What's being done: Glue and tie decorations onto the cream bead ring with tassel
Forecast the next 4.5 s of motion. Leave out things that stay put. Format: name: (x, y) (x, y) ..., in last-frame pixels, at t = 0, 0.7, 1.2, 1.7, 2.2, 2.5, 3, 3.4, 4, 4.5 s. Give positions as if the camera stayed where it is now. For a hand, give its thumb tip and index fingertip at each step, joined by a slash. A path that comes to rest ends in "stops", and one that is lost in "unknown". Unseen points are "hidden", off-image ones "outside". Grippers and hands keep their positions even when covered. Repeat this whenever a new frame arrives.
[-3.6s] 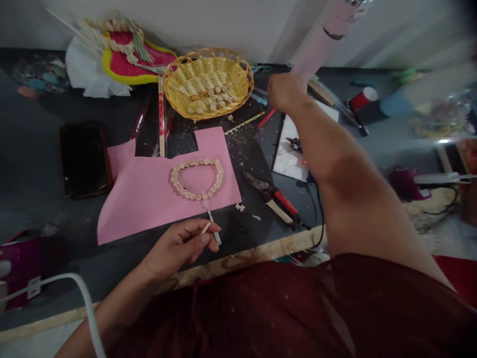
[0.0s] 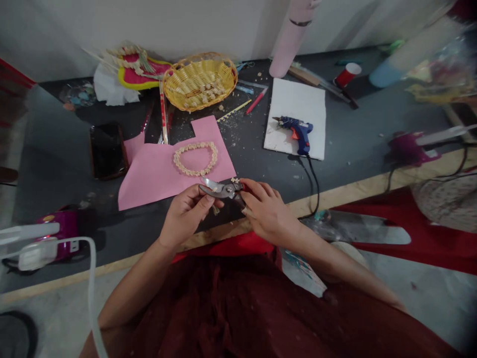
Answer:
red-handled pruning shears: (231, 190) (231, 191) (234, 186) (233, 188) (236, 185) (236, 186) (238, 189) (239, 196) (238, 187) (237, 187)
thin pale wooden stick: (201, 201) (201, 202) (206, 198) (207, 202) (211, 198) (211, 199) (213, 201) (215, 209) (212, 200) (211, 200)
left hand: (215, 195)/(216, 199) (213, 197)/(216, 202) (213, 195)/(214, 196) (216, 198)/(215, 202) (216, 197)/(223, 199) (218, 198)/(225, 196) (221, 200)/(228, 199) (223, 208)/(232, 211) (219, 200)/(227, 201) (219, 201)/(225, 198)
right hand: (247, 209)/(237, 197) (244, 207)/(234, 180) (248, 199)/(237, 176) (250, 201)/(235, 178) (256, 199)/(240, 172) (256, 198)/(239, 175) (258, 200)/(240, 176) (258, 205)/(237, 181) (256, 200)/(240, 175) (256, 197)/(240, 177)

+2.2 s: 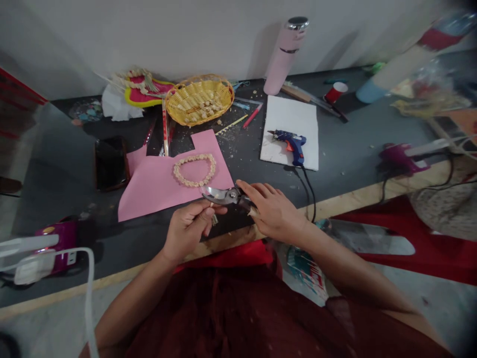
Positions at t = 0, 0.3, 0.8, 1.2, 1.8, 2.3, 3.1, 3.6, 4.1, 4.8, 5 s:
red-handled pruning shears: (233, 196) (234, 197) (236, 200) (236, 207) (235, 198) (234, 198) (234, 200) (233, 198) (232, 201) (252, 181) (259, 178)
thin pale wooden stick: (209, 209) (209, 210) (211, 212) (212, 220) (210, 211) (209, 211) (209, 214) (206, 214) (205, 213) (201, 207) (200, 208)
left hand: (214, 208)/(221, 210) (216, 209)/(223, 207) (219, 211)/(226, 210) (220, 219)/(229, 222) (216, 211)/(224, 212) (217, 212)/(223, 209) (216, 213)/(224, 210) (213, 213)/(222, 211) (212, 212)/(220, 210) (207, 207)/(211, 204) (207, 208)/(211, 207)
right hand: (253, 209)/(237, 183) (253, 209)/(236, 186) (255, 210)/(237, 187) (256, 215)/(234, 192) (253, 211)/(237, 186) (253, 208)/(237, 188) (254, 209)/(236, 188) (254, 210)/(235, 185) (253, 211)/(235, 190) (260, 196)/(255, 174) (262, 195)/(262, 173)

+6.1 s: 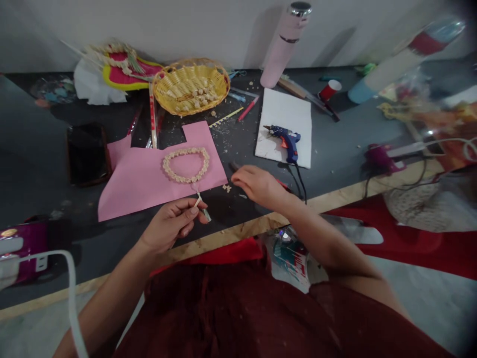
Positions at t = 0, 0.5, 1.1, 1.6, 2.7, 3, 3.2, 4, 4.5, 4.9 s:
red-handled pruning shears: (237, 168) (237, 168) (237, 168) (237, 168) (264, 176) (245, 194) (234, 199) (231, 203) (229, 201) (229, 199)
left hand: (201, 206)/(205, 207) (203, 208)/(206, 208) (204, 208)/(208, 209) (204, 209)/(208, 209) (200, 206)/(207, 204) (198, 202)/(205, 202) (200, 201)/(206, 203) (214, 208)/(218, 214) (215, 211)/(223, 218) (211, 212)/(219, 215)
right hand: (237, 178)/(233, 181) (231, 189)/(231, 189) (232, 188)/(228, 185) (236, 188)/(227, 184) (261, 205)/(261, 194) (255, 210)/(247, 207) (248, 214)/(237, 204) (240, 215)/(238, 197) (246, 211)/(230, 188) (246, 211)/(231, 186)

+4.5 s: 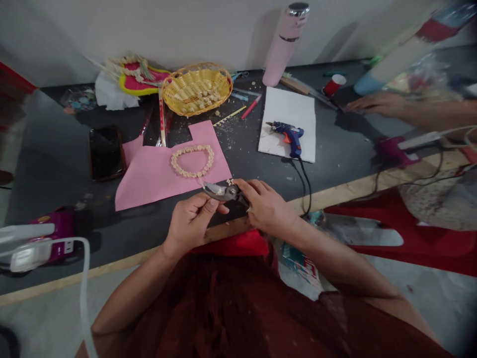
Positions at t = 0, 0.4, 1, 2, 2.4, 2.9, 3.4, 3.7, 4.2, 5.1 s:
red-handled pruning shears: (233, 193) (233, 192) (232, 188) (234, 200) (236, 195) (238, 193) (236, 194) (236, 196) (246, 188) (155, 118)
thin pale wooden stick: (205, 203) (206, 201) (208, 200) (209, 212) (211, 202) (214, 200) (213, 202) (216, 198) (182, 198) (178, 201)
left hand: (218, 199)/(226, 207) (214, 201)/(222, 204) (216, 201)/(221, 203) (216, 213)/(224, 217) (219, 201)/(226, 206) (219, 201)/(225, 202) (220, 199)/(226, 206) (218, 200)/(224, 202) (189, 188)/(196, 194) (180, 200)/(189, 205)
right hand: (249, 203)/(233, 182) (249, 203)/(234, 179) (251, 200)/(234, 180) (252, 210)/(231, 184) (255, 205)/(237, 185) (254, 206)/(239, 185) (255, 205)/(238, 185) (255, 209)/(237, 192) (255, 201)/(243, 176) (161, 134)/(158, 116)

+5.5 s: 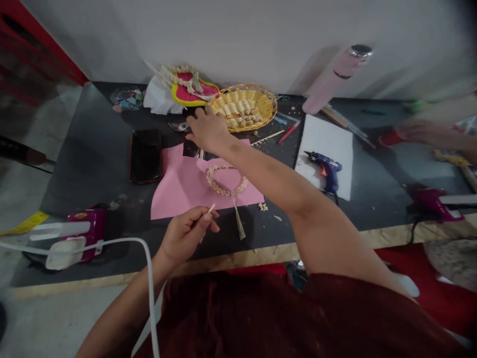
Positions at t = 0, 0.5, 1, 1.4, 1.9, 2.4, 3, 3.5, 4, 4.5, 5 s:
red-handled pruning shears: (189, 126) (197, 132) stops
thin pale wooden stick: (207, 215) (235, 236) (254, 264) (249, 193) (270, 163) (256, 163) stops
blue hot glue gun: (328, 166) (328, 166) (328, 166) (328, 166) (328, 166) (328, 166) (328, 166) (330, 166) (350, 175) (325, 202) (327, 204)
left hand: (214, 214)/(218, 217) (235, 241)/(235, 250) (246, 261)/(249, 271) (253, 203)/(262, 198) (268, 161)/(278, 161) (250, 213)/(264, 210) (255, 213)/(266, 210) (247, 228)/(248, 227) (240, 233)/(247, 226) (229, 236)/(245, 232) (229, 233)/(246, 229)
right hand: (187, 135)/(193, 125) (240, 243)/(252, 253) (280, 274)/(275, 289) (275, 229)/(263, 228) (275, 207)/(268, 207) (284, 210)/(274, 208) (306, 205)/(299, 196) (328, 177)/(333, 181) (353, 190)/(354, 189) (319, 218)/(320, 213) (317, 218)/(318, 210)

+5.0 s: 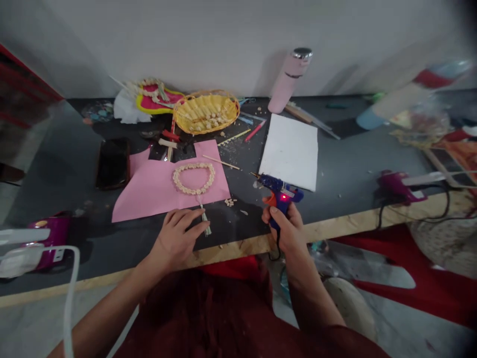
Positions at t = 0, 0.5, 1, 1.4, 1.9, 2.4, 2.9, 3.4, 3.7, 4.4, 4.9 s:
blue hot glue gun: (281, 192) (267, 183) (266, 184) (267, 185) (267, 185) (266, 185) (262, 186) (261, 186) (260, 188) (242, 198) (245, 197)
left hand: (191, 229)/(208, 223) (187, 232)/(204, 224) (189, 226)/(201, 219) (212, 210)/(215, 205) (225, 200)/(227, 199) (206, 225)/(206, 224) (195, 202)/(195, 202) (199, 201)/(199, 201) (199, 200)/(199, 200) (198, 201)/(198, 200) (201, 222)/(204, 210)
right hand: (271, 206)/(273, 198) (256, 196)/(256, 190) (256, 196)/(257, 191) (256, 196)/(258, 192) (256, 197)/(257, 192) (255, 199)/(257, 193) (251, 199)/(255, 194) (251, 201)/(253, 194) (251, 202)/(253, 196) (235, 211)/(236, 204) (238, 211)/(237, 204)

